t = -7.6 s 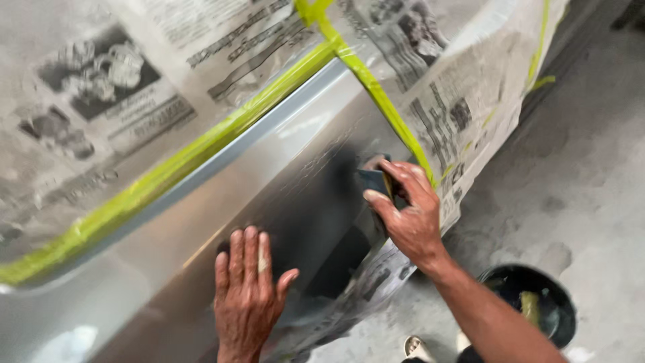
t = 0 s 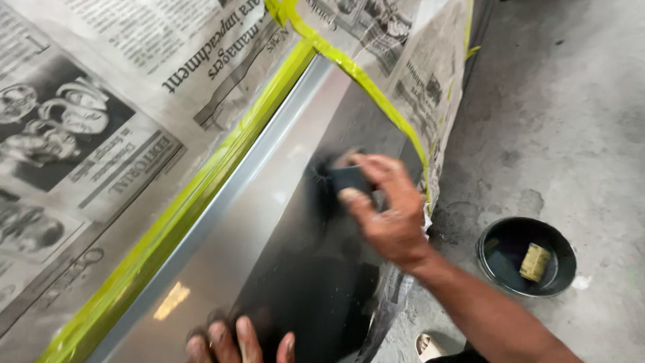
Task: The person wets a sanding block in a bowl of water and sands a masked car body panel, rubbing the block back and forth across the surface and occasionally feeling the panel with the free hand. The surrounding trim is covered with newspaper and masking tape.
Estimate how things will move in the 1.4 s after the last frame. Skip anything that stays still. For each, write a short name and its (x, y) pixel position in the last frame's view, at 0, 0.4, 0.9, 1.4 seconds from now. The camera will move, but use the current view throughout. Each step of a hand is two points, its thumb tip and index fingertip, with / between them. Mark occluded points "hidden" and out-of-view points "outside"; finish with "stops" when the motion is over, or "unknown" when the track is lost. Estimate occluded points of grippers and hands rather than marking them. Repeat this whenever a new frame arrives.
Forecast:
dark grey sanding block: (350, 180) (424, 183) (397, 171) (320, 197)
left hand: (292, 332)/(239, 316) (348, 222)/(293, 193) (400, 218)/(378, 182) (282, 309)/(248, 291)
right hand: (349, 195)/(358, 159) (420, 191)/(423, 162) (392, 181)/(395, 148) (315, 226)/(319, 188)

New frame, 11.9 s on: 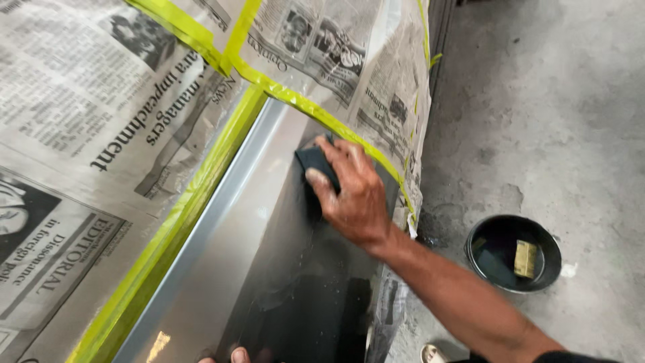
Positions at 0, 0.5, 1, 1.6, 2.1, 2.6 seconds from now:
dark grey sanding block: (316, 165) (331, 169) (418, 188) (351, 203) (301, 234) (296, 195)
right hand: (305, 185)/(316, 146) (330, 183)/(338, 147) (415, 187)/(410, 164) (348, 212)/(348, 179) (301, 258)/(305, 222) (299, 215)/(303, 182)

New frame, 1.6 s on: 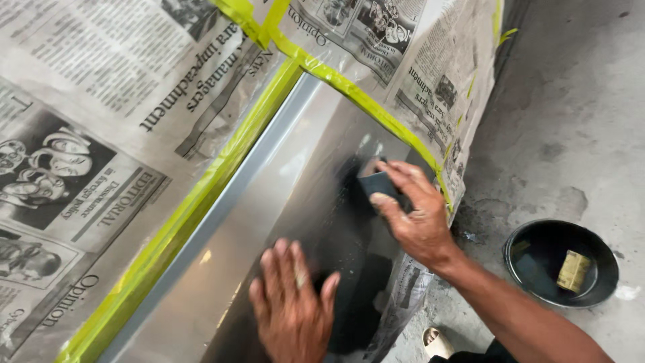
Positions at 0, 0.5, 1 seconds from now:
dark grey sanding block: (380, 187) (325, 211) (325, 172)
left hand: (335, 276)/(293, 248) (334, 323)/(292, 306) (325, 322)/(295, 311)
right hand: (376, 196)/(381, 162) (322, 234)/(330, 200) (326, 192)/(333, 161)

